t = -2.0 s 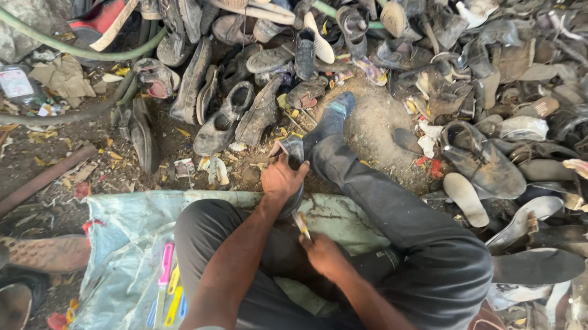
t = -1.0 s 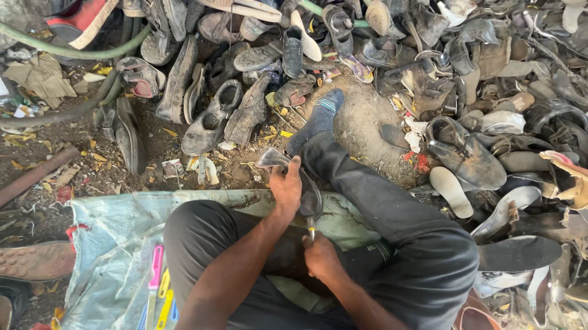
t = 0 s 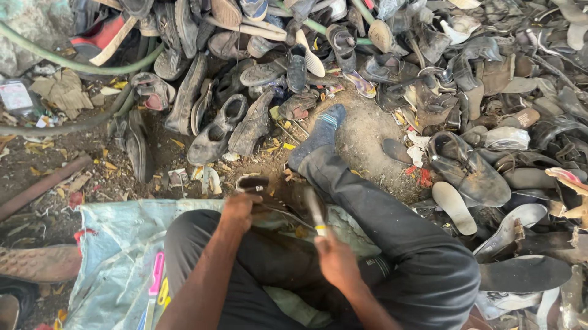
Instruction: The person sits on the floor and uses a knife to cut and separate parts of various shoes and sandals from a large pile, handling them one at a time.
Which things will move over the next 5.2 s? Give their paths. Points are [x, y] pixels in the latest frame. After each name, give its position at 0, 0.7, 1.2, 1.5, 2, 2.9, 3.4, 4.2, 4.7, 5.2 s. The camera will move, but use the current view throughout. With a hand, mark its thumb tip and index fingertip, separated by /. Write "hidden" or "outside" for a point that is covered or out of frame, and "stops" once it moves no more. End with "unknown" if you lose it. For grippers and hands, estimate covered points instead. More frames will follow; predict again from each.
knife with yellow-banded handle: [318, 220] [305, 201] [291, 187] hidden hidden [301, 223] [338, 207] [321, 205] [325, 196] [322, 198]
black leather shoe: [266, 200] [265, 207] [268, 206] [268, 210] [266, 211] [261, 203] [240, 173] [252, 173] hidden hidden
brown shoe sole: hidden hidden hidden hidden hidden hidden [298, 203] [298, 203] [287, 198] [279, 197]
left hand: [256, 194]/[256, 195] [283, 196]/[272, 188] [279, 192]/[273, 189] [277, 194]/[274, 191] [276, 198]/[274, 188] [272, 192]/[270, 188] [227, 164]/[226, 164] [258, 157]/[259, 164] [327, 193]/[320, 187] [266, 188]/[267, 187]
right hand: [315, 243]/[321, 230] [311, 218]/[313, 201] [301, 203]/[292, 185] [304, 213]/[301, 193] [302, 215]/[301, 204] [313, 236]/[310, 229] [337, 226]/[343, 212] [323, 220]/[329, 204] stops

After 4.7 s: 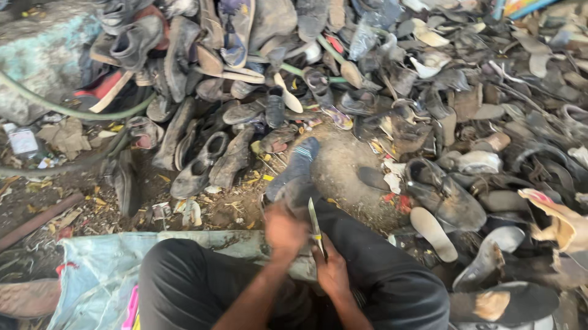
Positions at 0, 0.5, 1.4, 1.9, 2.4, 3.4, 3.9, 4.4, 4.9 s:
knife with yellow-banded handle: [316, 229] [313, 231] [304, 239] [305, 231] [304, 237] [263, 219] [266, 225] [269, 232] [266, 230]
dusty gray-brown lace-up shoe: [232, 159] [232, 159] [242, 150] [245, 188] [254, 201] [253, 208] [254, 210] stops
left hand: [316, 226]/[310, 220] [263, 221]/[264, 220] [245, 184]/[232, 170] [227, 190]/[222, 193] [246, 215]/[241, 213] [250, 224]/[248, 220] stops
right hand: [313, 249]/[320, 235] [311, 250]/[320, 235] [305, 256]/[309, 241] [306, 251]/[312, 235] [309, 255]/[315, 241] [268, 231]/[267, 221] [278, 261]/[279, 233] [279, 253]/[281, 227] [273, 243]/[273, 225]

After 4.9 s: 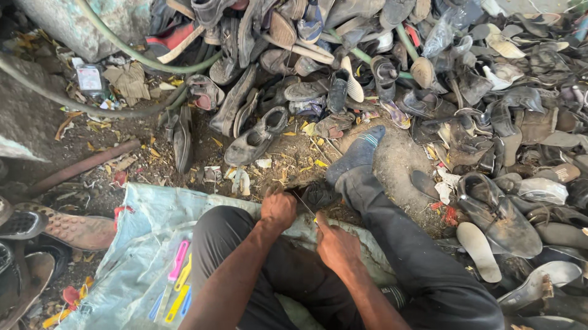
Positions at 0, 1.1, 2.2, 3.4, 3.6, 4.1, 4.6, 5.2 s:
knife with yellow-banded handle: [312, 216] [314, 221] [313, 221] [300, 230] [299, 229] [295, 240] [301, 251] [331, 276]
dusty gray-brown lace-up shoe: [308, 196] [309, 194] [313, 195] [314, 196] [316, 196] [316, 198] [321, 208] [339, 218]
left hand: [289, 206]/[287, 204] [289, 203]/[286, 202] [299, 204]/[296, 203] [304, 204]/[300, 202] [305, 204]/[302, 200] [308, 203]/[307, 205] [317, 207]/[318, 209] [355, 237]/[356, 241]
right hand: [318, 230]/[319, 212] [324, 246]/[323, 222] [314, 230]/[314, 224] [299, 233]/[298, 238] [295, 238]/[294, 242] [287, 245]/[286, 249] [292, 254]/[292, 256] [319, 281]/[321, 280]

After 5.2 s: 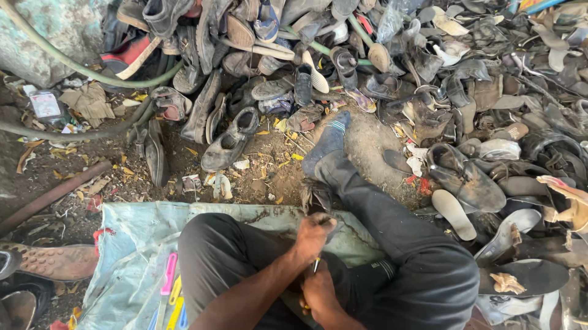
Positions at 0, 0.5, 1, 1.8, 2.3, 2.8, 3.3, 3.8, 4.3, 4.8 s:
knife with yellow-banded handle: [317, 263] [323, 266] [330, 233] [323, 217] [319, 219] [312, 227] [310, 222] [315, 206] [313, 210] [305, 212]
dusty gray-brown lace-up shoe: [316, 206] [319, 210] [291, 189] [289, 178] [290, 178] [291, 176] [284, 175] [273, 201] [274, 199] [278, 197]
left hand: [334, 222]/[335, 225] [333, 243]/[331, 233] [315, 227]/[320, 216] [322, 204]/[318, 203] [321, 202]/[316, 202] [320, 197]/[315, 195] [297, 199]/[300, 193] [301, 198]/[297, 193] [304, 193]/[300, 191] [305, 189]/[301, 188]
right hand: [306, 270]/[308, 268] [315, 269]/[313, 271] [331, 241]/[331, 241] [322, 224]/[322, 219] [318, 225]/[316, 224] [308, 234]/[309, 231] [309, 232]/[306, 234] [319, 218]/[317, 214] [313, 219]/[310, 216] [305, 221]/[304, 218]

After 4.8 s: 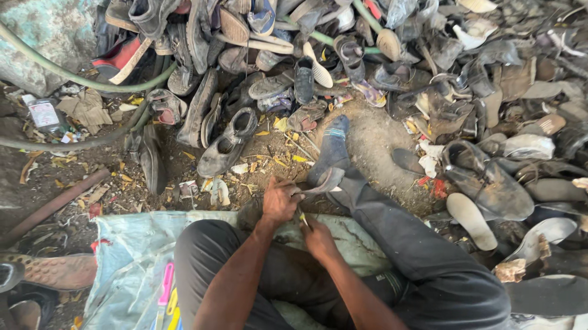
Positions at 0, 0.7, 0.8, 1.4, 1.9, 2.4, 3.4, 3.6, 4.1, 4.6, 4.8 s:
knife with yellow-banded handle: [303, 218] [291, 235] [293, 242] [303, 235] [302, 243] [306, 248] [308, 252] [313, 215] [298, 190] [305, 212] [308, 221]
dusty gray-brown lace-up shoe: [274, 204] [279, 185] [282, 193] [284, 181] [294, 197] [295, 197] [284, 197] [277, 197] [271, 196] [271, 203] [272, 208]
left hand: [303, 195]/[298, 194] [295, 184]/[289, 177] [297, 186]/[289, 175] [296, 182]/[271, 182] [304, 183]/[276, 175] [302, 182]/[283, 186] [283, 188]/[285, 191] [282, 191]/[278, 195] [283, 194]/[275, 199] [282, 200]/[270, 202] [283, 205]/[269, 204]
right hand: [303, 229]/[303, 224] [292, 246]/[294, 235] [291, 244]/[292, 234] [300, 238]/[304, 230] [298, 246]/[298, 247] [298, 255]/[302, 256] [302, 262]/[315, 246] [313, 233]/[318, 216] [310, 213]/[304, 193] [313, 225]/[309, 212] [318, 236]/[316, 222]

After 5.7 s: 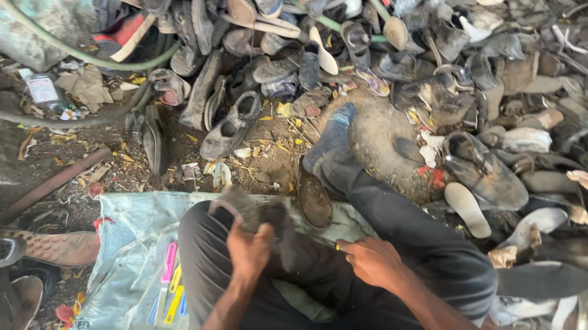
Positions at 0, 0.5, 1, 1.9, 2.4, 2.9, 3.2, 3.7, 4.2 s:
knife with yellow-banded handle: [333, 245] [350, 241] [350, 250] [350, 241] [332, 240] [334, 242] [334, 239] [335, 233] [327, 226]
dusty gray-brown lace-up shoe: [255, 225] [297, 177] [310, 192] [310, 194] [275, 172] [410, 115] hidden hidden hidden
dark brown shoe sole: [313, 195] [313, 195] [313, 195] [313, 195] [313, 195] [313, 195] [308, 182] [302, 201] [45, 196]
left hand: [266, 224]/[256, 214] [301, 194]/[290, 173] [313, 217]/[306, 186] [316, 209]/[312, 204] [272, 187]/[266, 189] [395, 184]/[404, 180] [339, 177]/[326, 185] [295, 192]/[289, 199] [38, 236]/[35, 231]
right hand: [351, 257]/[338, 243] [356, 257]/[356, 242] [359, 266]/[356, 252] [356, 259]/[357, 241] [337, 257]/[339, 243] [337, 256]/[339, 246] [340, 256]/[342, 249] [339, 250]/[342, 239] [334, 245]/[336, 231]

